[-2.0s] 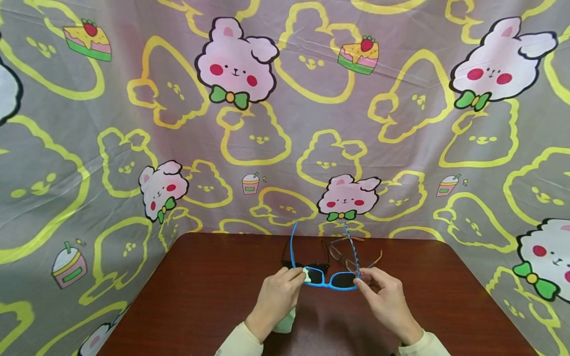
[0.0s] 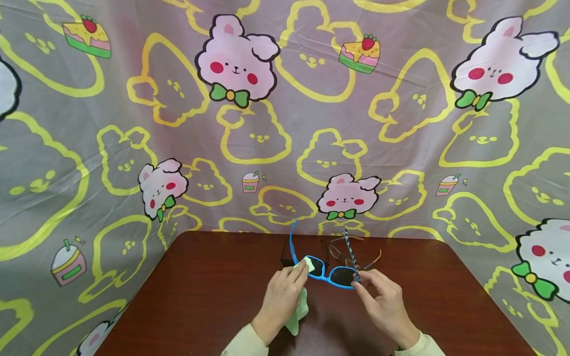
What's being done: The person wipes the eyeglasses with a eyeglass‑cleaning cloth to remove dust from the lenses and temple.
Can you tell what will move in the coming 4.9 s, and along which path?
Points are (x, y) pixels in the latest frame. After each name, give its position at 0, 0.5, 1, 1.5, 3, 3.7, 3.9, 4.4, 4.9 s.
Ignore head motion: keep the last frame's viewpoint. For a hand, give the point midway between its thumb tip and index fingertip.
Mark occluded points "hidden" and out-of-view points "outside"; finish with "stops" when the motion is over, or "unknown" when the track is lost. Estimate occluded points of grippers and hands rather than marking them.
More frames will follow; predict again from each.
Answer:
light green cleaning cloth: (299, 305) (297, 312) (298, 311) (297, 310) (300, 314) (300, 317) (300, 316) (301, 317) (301, 321)
left hand: (303, 276) (304, 278) (305, 277) (304, 277) (312, 281) (315, 283) (316, 283) (318, 284) (318, 289)

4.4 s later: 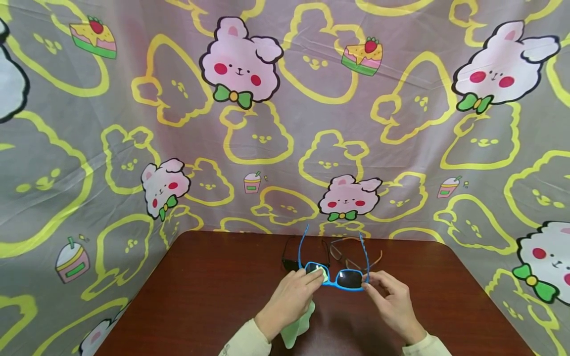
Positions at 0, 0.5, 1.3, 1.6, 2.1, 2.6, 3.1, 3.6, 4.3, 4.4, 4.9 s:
blue-framed sunglasses: (334, 277) (333, 278) (329, 274) (329, 274) (329, 274) (329, 275) (325, 274) stops
light green cleaning cloth: (302, 317) (302, 321) (315, 314) (319, 314) stops
left hand: (319, 285) (319, 289) (326, 289) (330, 287) (330, 290) stops
right hand: (364, 284) (363, 282) (359, 281) (359, 282) (359, 283) (359, 283) (355, 284) stops

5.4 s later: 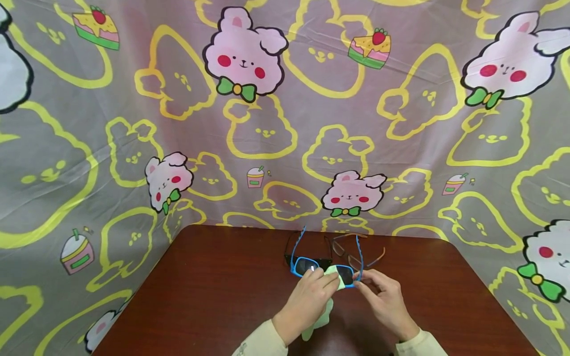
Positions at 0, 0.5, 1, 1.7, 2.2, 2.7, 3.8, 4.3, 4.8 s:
left hand: (334, 287) (335, 286) (337, 287) (338, 286) (338, 287) (341, 285) (345, 287) stops

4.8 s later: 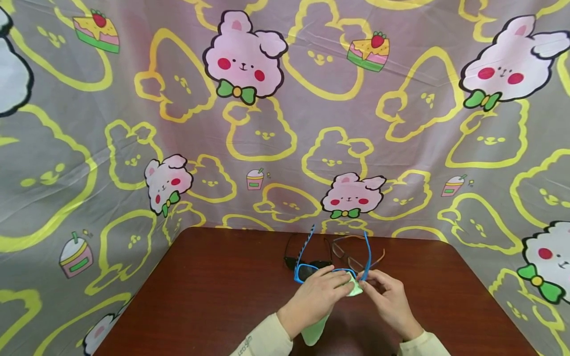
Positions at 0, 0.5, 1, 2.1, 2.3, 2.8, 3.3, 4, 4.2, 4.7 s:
blue-framed sunglasses: (330, 275) (328, 278) (328, 281) (326, 289) (325, 290) (326, 298) (334, 307) (336, 313) (337, 314) (339, 319)
left hand: (347, 291) (346, 295) (345, 301) (336, 291) (337, 292) (335, 285) (333, 280) (334, 285) (334, 286) (335, 293)
right hand: (359, 280) (359, 280) (357, 281) (348, 281) (347, 282) (341, 288) (339, 291) stops

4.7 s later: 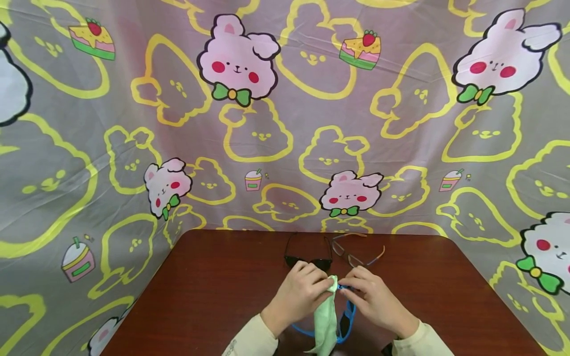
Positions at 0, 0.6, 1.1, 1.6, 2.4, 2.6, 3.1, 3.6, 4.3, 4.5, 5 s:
blue-framed sunglasses: (338, 315) (341, 319) (341, 319) (342, 318) (344, 319) (345, 319) (346, 318) (349, 319) (357, 317) (364, 313) (387, 307)
light green cleaning cloth: (326, 317) (327, 319) (325, 318) (323, 316) (320, 314) (319, 314) (316, 312) (316, 311) (301, 271) (292, 271) (284, 277)
left hand: (335, 290) (332, 282) (330, 281) (326, 278) (318, 275) (317, 274) (311, 272) (308, 271) (293, 258) (286, 251) (281, 263)
right hand: (339, 290) (338, 290) (341, 290) (345, 290) (351, 290) (352, 290) (353, 289) (355, 289) (365, 287) (374, 286) (403, 282)

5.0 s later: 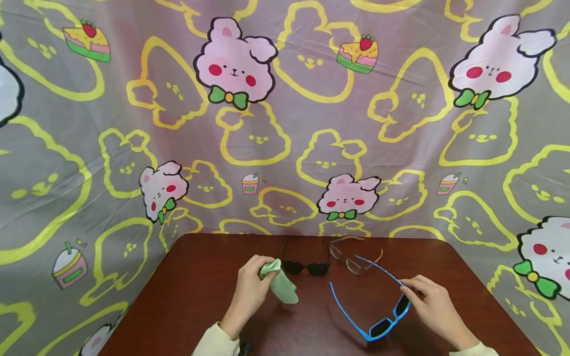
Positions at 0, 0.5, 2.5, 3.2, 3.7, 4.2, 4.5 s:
blue-framed sunglasses: (385, 312) (406, 304) hidden hidden (426, 273) stops
light green cleaning cloth: (281, 283) (270, 291) (280, 302) stops
left hand: (278, 268) (273, 267) (276, 281) (274, 282) (278, 282) stops
right hand: (401, 287) (431, 282) unknown

